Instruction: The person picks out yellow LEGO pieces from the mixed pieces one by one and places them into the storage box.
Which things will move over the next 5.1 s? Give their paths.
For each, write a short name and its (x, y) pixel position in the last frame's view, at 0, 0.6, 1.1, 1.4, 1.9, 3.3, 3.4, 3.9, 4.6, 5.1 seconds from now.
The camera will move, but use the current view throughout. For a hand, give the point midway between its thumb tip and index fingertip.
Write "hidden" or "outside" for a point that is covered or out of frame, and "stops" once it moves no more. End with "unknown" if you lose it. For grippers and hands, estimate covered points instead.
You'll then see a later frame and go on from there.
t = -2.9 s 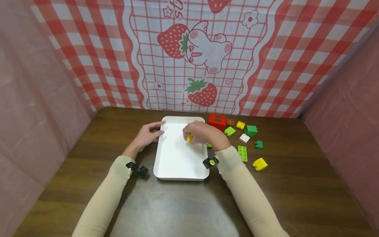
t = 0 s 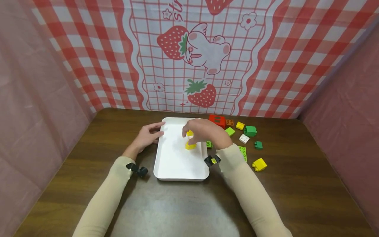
right hand: (190, 142) (197, 143) (206, 142) (208, 143) (217, 143) (221, 146) (221, 147) (220, 149) stops

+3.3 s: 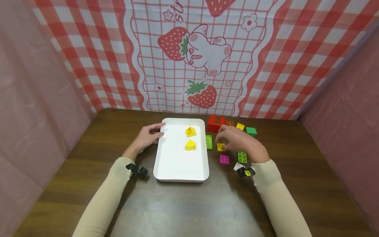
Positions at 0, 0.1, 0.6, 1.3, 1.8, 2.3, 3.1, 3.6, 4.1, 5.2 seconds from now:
flat yellow square LEGO piece: (221, 147) (221, 147) (221, 147) (220, 147) (220, 147) (220, 146) (221, 144) (220, 141) (220, 136) (221, 130)
right hand: (222, 147) (221, 148) (220, 150) (219, 152) (220, 153) (221, 153) (220, 151) (219, 148) (218, 140) (219, 130)

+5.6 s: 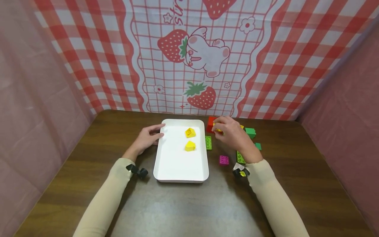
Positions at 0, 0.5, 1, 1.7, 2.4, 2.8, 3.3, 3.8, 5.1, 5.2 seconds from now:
flat yellow square LEGO piece: (219, 130) (217, 123) (215, 128) (204, 130) (191, 132) (186, 131) (181, 126) (178, 129) (180, 141) (179, 142)
right hand: (216, 132) (215, 127) (212, 132) (203, 135) (190, 136) (185, 136) (180, 132) (178, 135) (182, 149) (182, 149)

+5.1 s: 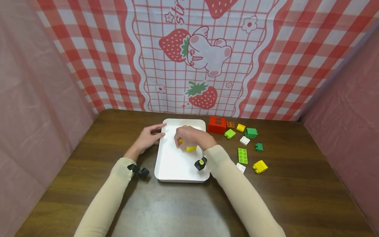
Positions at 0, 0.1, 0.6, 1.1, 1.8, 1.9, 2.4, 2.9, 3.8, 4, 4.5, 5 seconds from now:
right hand: (183, 149) (183, 149) (183, 149) (182, 149) (181, 149) (181, 149) (181, 143) (182, 140) (186, 129) (188, 127) (197, 124) (208, 122)

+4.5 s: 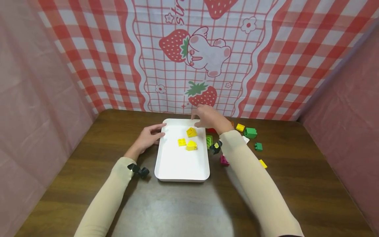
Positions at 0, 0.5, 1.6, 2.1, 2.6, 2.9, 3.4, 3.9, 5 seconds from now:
right hand: (197, 124) (207, 121) (223, 120) (233, 122) (237, 123) (237, 125) (238, 128) stops

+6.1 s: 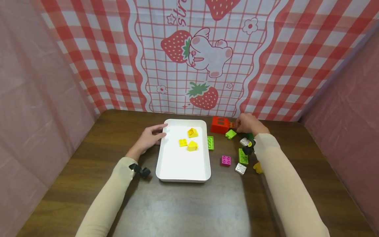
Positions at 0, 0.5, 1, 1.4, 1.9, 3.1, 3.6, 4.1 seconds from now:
small yellow LEGO piece: hidden hidden hidden hidden hidden (228, 116) (225, 117) (217, 117)
right hand: (240, 130) (242, 128) (244, 124) (244, 119) (241, 120) (228, 122) (224, 122) (216, 122)

